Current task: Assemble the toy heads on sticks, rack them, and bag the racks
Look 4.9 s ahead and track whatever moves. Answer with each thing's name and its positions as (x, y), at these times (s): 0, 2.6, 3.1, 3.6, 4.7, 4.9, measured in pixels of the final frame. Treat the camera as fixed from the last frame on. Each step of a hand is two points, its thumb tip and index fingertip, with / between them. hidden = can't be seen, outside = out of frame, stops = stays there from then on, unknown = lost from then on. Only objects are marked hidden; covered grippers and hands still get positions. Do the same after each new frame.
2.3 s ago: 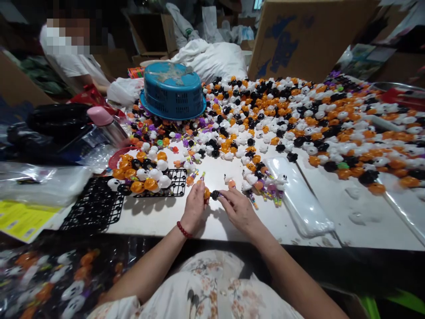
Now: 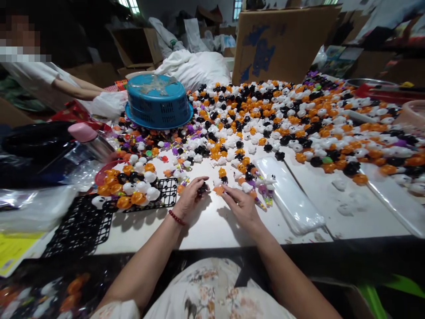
toy stick with orange ornament: (219, 190) hidden hidden hidden (216, 198) (217, 198)

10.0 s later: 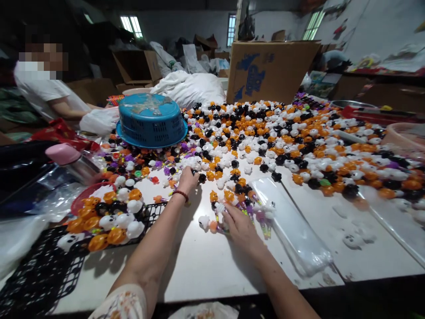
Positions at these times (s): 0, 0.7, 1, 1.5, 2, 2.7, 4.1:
black toy head: (201, 178) (208, 208) (207, 219) hidden hidden hidden hidden
toy stick with white ornament: hidden (217, 214) (215, 224) (212, 228) hidden hidden hidden
left hand: (199, 175)/(197, 172) (207, 203)/(207, 207) (206, 208)/(209, 216) (206, 217)/(209, 225) (195, 203)/(197, 205) (206, 185)/(208, 176) (203, 215)/(206, 230)
right hand: (224, 213)/(218, 205) (222, 221)/(217, 212) (220, 227)/(213, 224) (217, 229)/(211, 231) (215, 214)/(210, 200) (214, 209)/(209, 205) (208, 234)/(204, 242)

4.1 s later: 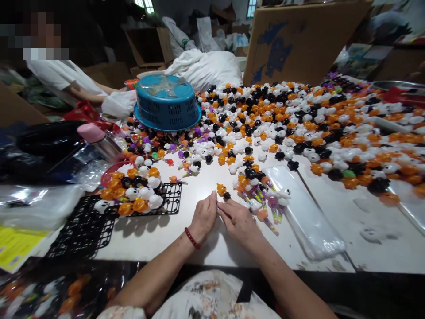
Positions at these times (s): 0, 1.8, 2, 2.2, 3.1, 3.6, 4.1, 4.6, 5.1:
black grid rack of toys: (142, 199) (142, 199) (142, 199) (142, 199) (142, 199) (142, 199) (142, 199) (142, 199) (153, 213)
orange pumpkin head: hidden (213, 200) (207, 204) (205, 205) (212, 220) (207, 218) (193, 220) (196, 214) (191, 224)
toy stick with white ornament: hidden hidden (224, 208) (220, 210) (217, 224) (214, 227) (202, 227) (202, 223) (200, 230)
left hand: (215, 194)/(217, 207) (214, 186)/(206, 188) (203, 190)/(205, 197) (199, 189)/(209, 206) (210, 206)/(209, 219) (205, 210)/(206, 217) (194, 214)/(196, 222) (181, 222)/(181, 209) (186, 246)/(186, 227)

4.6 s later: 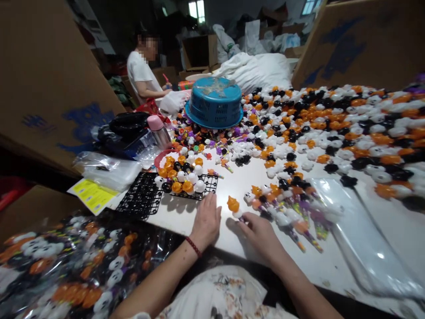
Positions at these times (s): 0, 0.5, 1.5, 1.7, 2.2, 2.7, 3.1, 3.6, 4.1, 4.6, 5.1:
black grid rack of toys: (189, 183) (196, 194) (200, 202) (198, 203) (197, 201) (201, 198) (200, 200) (197, 198) (197, 198) (198, 197) (201, 196)
white ghost head: (249, 198) (249, 198) (249, 198) (249, 198) (249, 198) (249, 198) (249, 198) (233, 184) (219, 186) (220, 185) hidden
toy stick with orange ornament: (256, 205) (256, 205) (256, 205) (256, 205) (256, 205) (256, 205) (260, 207) (233, 194) (222, 195) hidden hidden
orange pumpkin head: (233, 205) (229, 214) (232, 206) (224, 193) (213, 195) (214, 199) hidden hidden hidden hidden hidden
toy stick with white ornament: (238, 214) (236, 220) (231, 213) (221, 200) (213, 202) hidden hidden hidden hidden hidden hidden
left hand: (219, 208)/(218, 198) (220, 231)/(221, 215) (203, 229)/(210, 214) (206, 217)/(218, 203) (203, 214)/(213, 204) (212, 209)/(222, 195) (215, 203)/(221, 193) (212, 200)/(220, 190) (214, 200)/(221, 190) (214, 201)/(219, 188) (222, 197)/(229, 181)
right hand: (239, 222)/(239, 227) (238, 225)/(239, 225) (227, 214)/(227, 212) (219, 206)/(217, 202) (217, 207)/(213, 206) (215, 210)/(210, 207) (262, 204)/(262, 206) (227, 195)/(227, 191) (220, 197)/(216, 190) (219, 195)/(215, 191) (225, 199)/(222, 194)

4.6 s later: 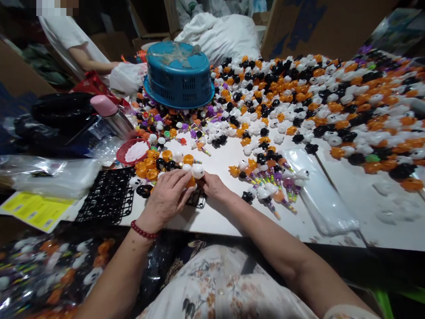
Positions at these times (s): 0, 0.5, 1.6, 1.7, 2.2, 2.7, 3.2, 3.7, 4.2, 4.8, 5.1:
orange pumpkin head: (234, 171) (234, 171) (205, 158) (203, 158) (199, 162) stops
toy stick with black ornament: (242, 177) (242, 177) (204, 168) (203, 168) (201, 172) hidden hidden hidden hidden hidden hidden
white ghost head: (197, 171) hidden hidden hidden hidden hidden (189, 160) (189, 160) hidden hidden hidden
black toy head: (247, 197) (247, 197) (247, 197) (247, 197) (243, 194) (240, 192) (237, 190) (216, 195) (209, 195) (206, 194) (204, 197)
toy stick with white ornament: hidden hidden hidden hidden hidden hidden (246, 186) (225, 194) (218, 197) (209, 203) hidden
left hand: (191, 189)/(195, 175) (199, 184)/(205, 166) (199, 179)/(200, 169) (199, 179)/(200, 169) (199, 179)/(199, 169) (212, 205)/(216, 189) (206, 219)/(205, 205) (205, 217)/(206, 203) (204, 218)/(204, 205) (204, 220)/(208, 209) (203, 220)/(208, 209)
right hand: (199, 182)/(194, 178) (205, 185)/(201, 181) (203, 173)/(202, 164) (204, 174)/(202, 164) (201, 176)/(199, 176) (220, 172)/(214, 165) (251, 187)/(246, 187) (226, 196)/(220, 193) (215, 199)/(212, 197) (206, 203)/(204, 200) (207, 205)/(203, 201)

